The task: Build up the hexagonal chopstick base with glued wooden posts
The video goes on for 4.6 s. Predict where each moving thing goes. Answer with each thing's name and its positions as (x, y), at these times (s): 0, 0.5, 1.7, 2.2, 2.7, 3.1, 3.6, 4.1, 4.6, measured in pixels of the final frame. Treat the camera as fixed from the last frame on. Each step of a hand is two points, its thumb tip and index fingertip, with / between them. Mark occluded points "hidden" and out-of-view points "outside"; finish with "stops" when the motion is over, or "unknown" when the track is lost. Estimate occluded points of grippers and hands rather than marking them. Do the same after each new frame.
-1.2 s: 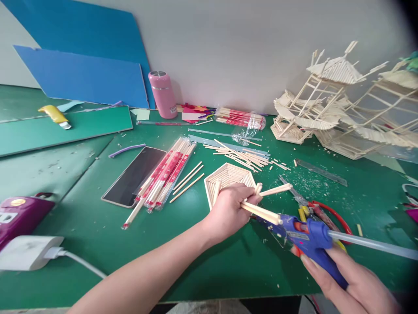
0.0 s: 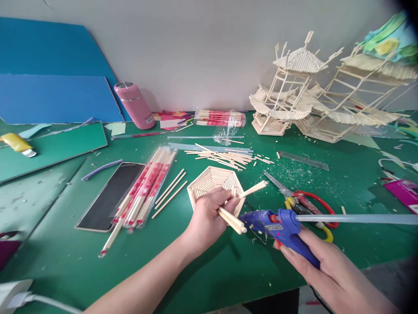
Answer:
blue hot glue gun: (281, 227) (279, 225) (300, 228) (292, 233) (283, 234) (278, 230) (271, 230) (304, 207) (243, 193)
hexagonal chopstick base with posts: (216, 193) (216, 193) (216, 193) (216, 193) (216, 193) (216, 193) (215, 197) (214, 201) (214, 204)
small bundle of wooden chopsticks: (230, 219) (229, 219) (233, 226) (236, 230) (232, 223) (233, 225) (215, 243) (200, 254) (200, 259)
left hand: (238, 200)/(235, 215) (238, 200)/(235, 215) (240, 210)/(238, 220) (242, 211)/(241, 220) (239, 205)/(239, 216) (237, 204)/(236, 218) (227, 216)/(230, 224) (217, 226)/(224, 229) (217, 229)/(224, 231)
right hand: (287, 252)/(276, 221) (285, 248)/(276, 222) (304, 255)/(291, 238) (297, 259)/(283, 239) (289, 259)/(276, 239) (287, 253)/(272, 229) (279, 252)/(266, 234) (307, 233)/(297, 229) (257, 204)/(251, 204)

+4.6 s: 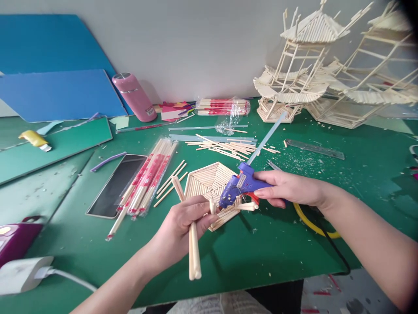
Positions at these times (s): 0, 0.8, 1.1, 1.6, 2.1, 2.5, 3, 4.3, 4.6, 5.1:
blue hot glue gun: (242, 183) (227, 180) (227, 181) (225, 181) (225, 182) (224, 182) (222, 184) (221, 187) (221, 187) (228, 183)
small bundle of wooden chopsticks: (194, 247) (194, 254) (193, 253) (193, 257) (194, 254) (189, 256) (189, 261) (190, 258) (190, 257) (193, 264)
left hand: (213, 219)/(220, 221) (213, 222)/(222, 223) (214, 221)/(223, 222) (213, 222)/(223, 220) (213, 220)/(221, 222) (212, 223)/(220, 222) (212, 225)/(221, 224) (210, 225)/(217, 230) (211, 225)/(218, 227) (211, 230)/(217, 233)
right hand: (255, 194)/(250, 195) (242, 190)/(236, 190) (242, 191)/(238, 191) (240, 191)/(238, 191) (239, 191)/(237, 192) (238, 191)/(237, 191) (236, 194)/(235, 194) (235, 197)/(233, 197) (235, 198)/(233, 198) (242, 193)/(237, 193)

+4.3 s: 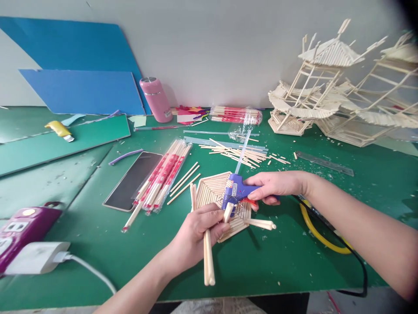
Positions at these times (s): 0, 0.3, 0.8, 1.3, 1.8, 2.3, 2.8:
blue hot glue gun: (236, 190) (236, 190) (243, 187) (254, 187) (258, 185) (261, 181) (260, 181)
small bundle of wooden chopsticks: (208, 255) (207, 254) (211, 260) (215, 267) (209, 267) stops
left hand: (228, 225)/(233, 231) (228, 225)/(235, 228) (228, 230)/(233, 233) (229, 240)/(229, 231) (225, 232)/(231, 235) stops
right hand: (251, 201)/(248, 201) (250, 201)/(247, 202) (258, 197)/(251, 197) (268, 198)/(261, 198) (271, 196)/(262, 195) (272, 191)/(264, 189) (272, 191)/(265, 190)

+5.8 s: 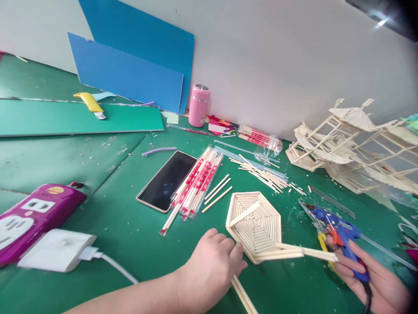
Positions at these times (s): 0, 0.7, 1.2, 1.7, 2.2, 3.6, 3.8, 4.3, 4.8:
blue hot glue gun: (338, 230) (349, 240) (337, 237) (328, 238) (312, 219) stops
hexagonal chopstick base with posts: (254, 223) (268, 212) (276, 209) (273, 208) (265, 211) (259, 219) stops
small bundle of wooden chopsticks: (243, 294) (240, 252) (246, 290) (287, 272) (278, 284) (231, 231) (223, 235) (233, 234) (235, 234)
left hand: (244, 262)/(236, 262) (240, 225)/(248, 220) (246, 245)/(251, 234) (279, 245)/(279, 239) (267, 247)/(263, 250) (236, 216)/(236, 212) (235, 218)/(236, 210) (239, 216)/(242, 211) (240, 215)/(244, 211)
right hand: (342, 244)/(336, 242) (366, 256)/(355, 249) (358, 259)/(344, 247) (347, 254)/(332, 243) (322, 227)/(315, 220) (252, 191)/(247, 189) (249, 190)/(243, 186) (248, 187)/(243, 189) (246, 185)/(241, 189)

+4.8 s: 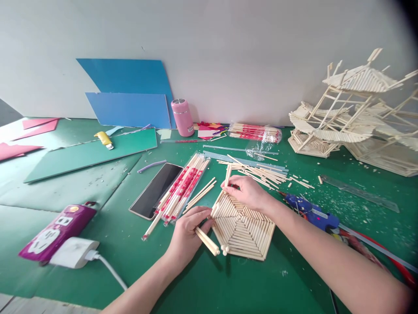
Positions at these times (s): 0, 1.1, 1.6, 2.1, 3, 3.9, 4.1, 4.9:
small bundle of wooden chopsticks: (206, 240) (207, 237) (207, 237) (207, 236) (208, 234) (217, 238) stops
left hand: (214, 220)/(219, 215) (214, 219)/(219, 217) (215, 219)/(219, 217) (214, 219)/(218, 217) (213, 221)/(217, 218) (213, 223)/(219, 224) stops
right hand: (224, 188)/(221, 192) (224, 188)/(221, 191) (225, 188)/(222, 192) (225, 187)/(222, 192) (230, 264)/(224, 248) (233, 254)/(226, 255) (233, 253)/(226, 254) (233, 250)/(226, 254)

